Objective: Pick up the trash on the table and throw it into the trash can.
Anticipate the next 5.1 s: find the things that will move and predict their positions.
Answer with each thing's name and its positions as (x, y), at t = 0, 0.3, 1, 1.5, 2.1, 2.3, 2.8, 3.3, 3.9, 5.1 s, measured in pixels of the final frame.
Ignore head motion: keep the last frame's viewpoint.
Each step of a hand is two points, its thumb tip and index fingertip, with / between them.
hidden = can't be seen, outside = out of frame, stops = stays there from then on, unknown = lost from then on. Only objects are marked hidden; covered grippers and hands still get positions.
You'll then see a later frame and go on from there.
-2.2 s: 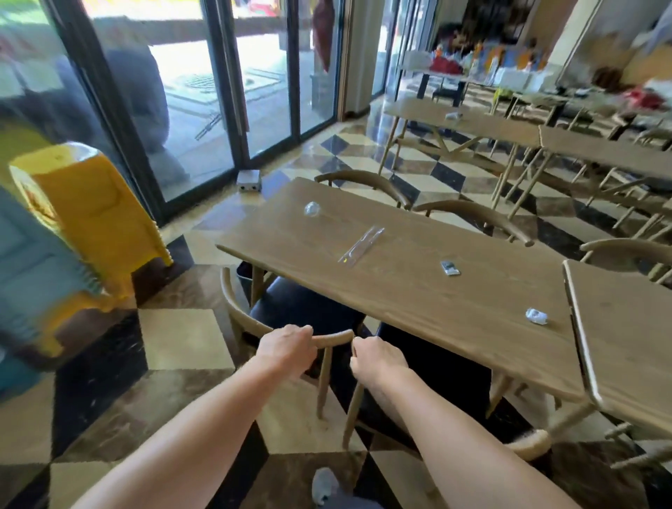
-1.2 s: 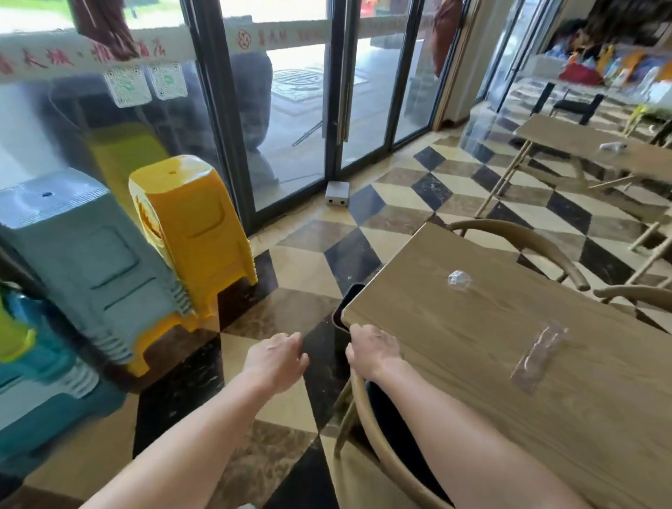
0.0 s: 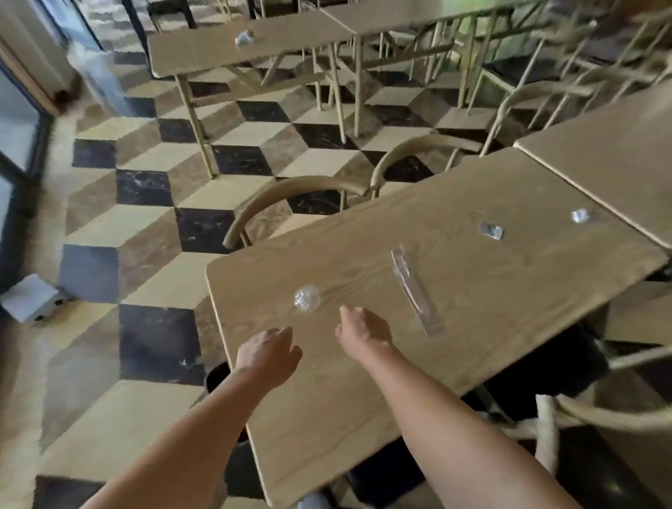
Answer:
crumpled clear plastic ball: (307, 299) (307, 299) (308, 316) (260, 364) (182, 394) (175, 396) (216, 405) (237, 393) hidden hidden
long clear plastic wrapper: (416, 291) (416, 291) (400, 284) (317, 332) (223, 366) (196, 384) (237, 395) (251, 389) hidden hidden
left hand: (299, 342)/(287, 345) (330, 304)/(324, 297) (313, 320)/(308, 304) (259, 369)/(258, 352) (181, 401)/(183, 381) (171, 404)/(171, 389) (212, 410)/(214, 396) (235, 395)/(234, 384) (205, 388)/(205, 384) (114, 374)/(125, 356)
right hand: (340, 322)/(344, 321) (407, 298)/(413, 296) (400, 329)/(400, 321) (326, 373)/(332, 348) (210, 408)/(223, 392) (190, 424)/(198, 410) (227, 420)/(235, 412) (245, 408)/(256, 400) (232, 390)/(236, 390) (190, 372)/(199, 367)

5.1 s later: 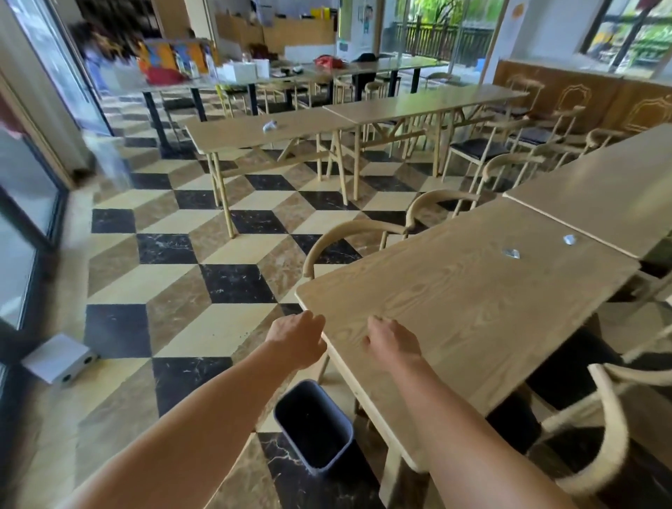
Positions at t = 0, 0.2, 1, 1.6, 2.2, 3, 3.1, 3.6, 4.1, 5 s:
small blue-gray packet: (511, 253) (511, 253) (511, 253) (511, 253) (511, 253) (511, 253) (511, 253) (511, 253) (513, 253) (394, 204)
crumpled white wrapper: (569, 239) (569, 239) (569, 239) (569, 239) (569, 239) (569, 239) (569, 239) (569, 239) (570, 247) (460, 196)
left hand: (323, 335)/(319, 326) (305, 333)/(301, 322) (178, 255)/(174, 256) (265, 190)/(265, 190) (344, 154)/(344, 155) (457, 184)/(457, 184) (467, 188)/(467, 188) (534, 213)/(535, 214) (557, 245)/(568, 252) (461, 195)/(461, 197)
right hand: (370, 333)/(372, 332) (347, 338)/(352, 336) (209, 258)/(215, 256) (284, 195)/(291, 193) (352, 163)/(355, 165) (451, 203)/(454, 207) (458, 205)/(462, 209) (495, 229)/(495, 234) (507, 248)/(516, 253) (434, 195)/(442, 196)

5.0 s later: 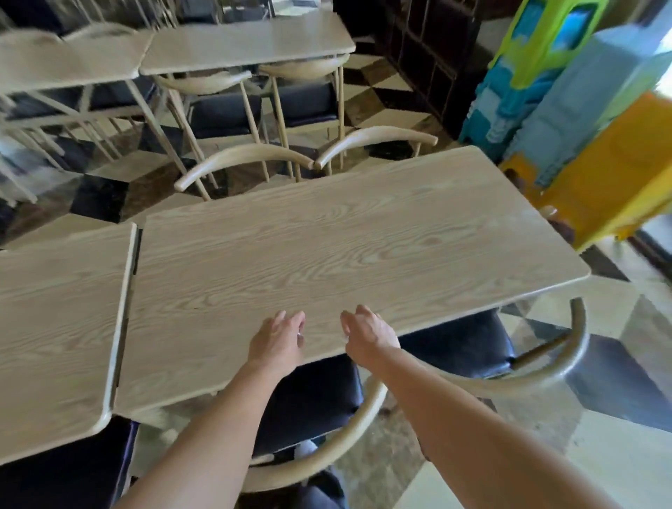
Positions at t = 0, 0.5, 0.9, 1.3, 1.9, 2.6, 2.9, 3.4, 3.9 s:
small blue-gray packet: (457, 344) outside outside outside outside outside (653, 218) (571, 247) hidden
crumpled white wrapper: (299, 333) (450, 340) (581, 346) outside outside hidden hidden hidden hidden
left hand: (298, 331)/(301, 328) (650, 424)/(636, 416) outside outside outside outside/(670, 236) (630, 238)/(619, 235) (565, 259)/(558, 258) (517, 263)/(508, 259)
right hand: (362, 338)/(348, 329) outside outside outside outside outside (669, 213)/(646, 213) (578, 243)/(564, 243) (528, 248)/(520, 247)

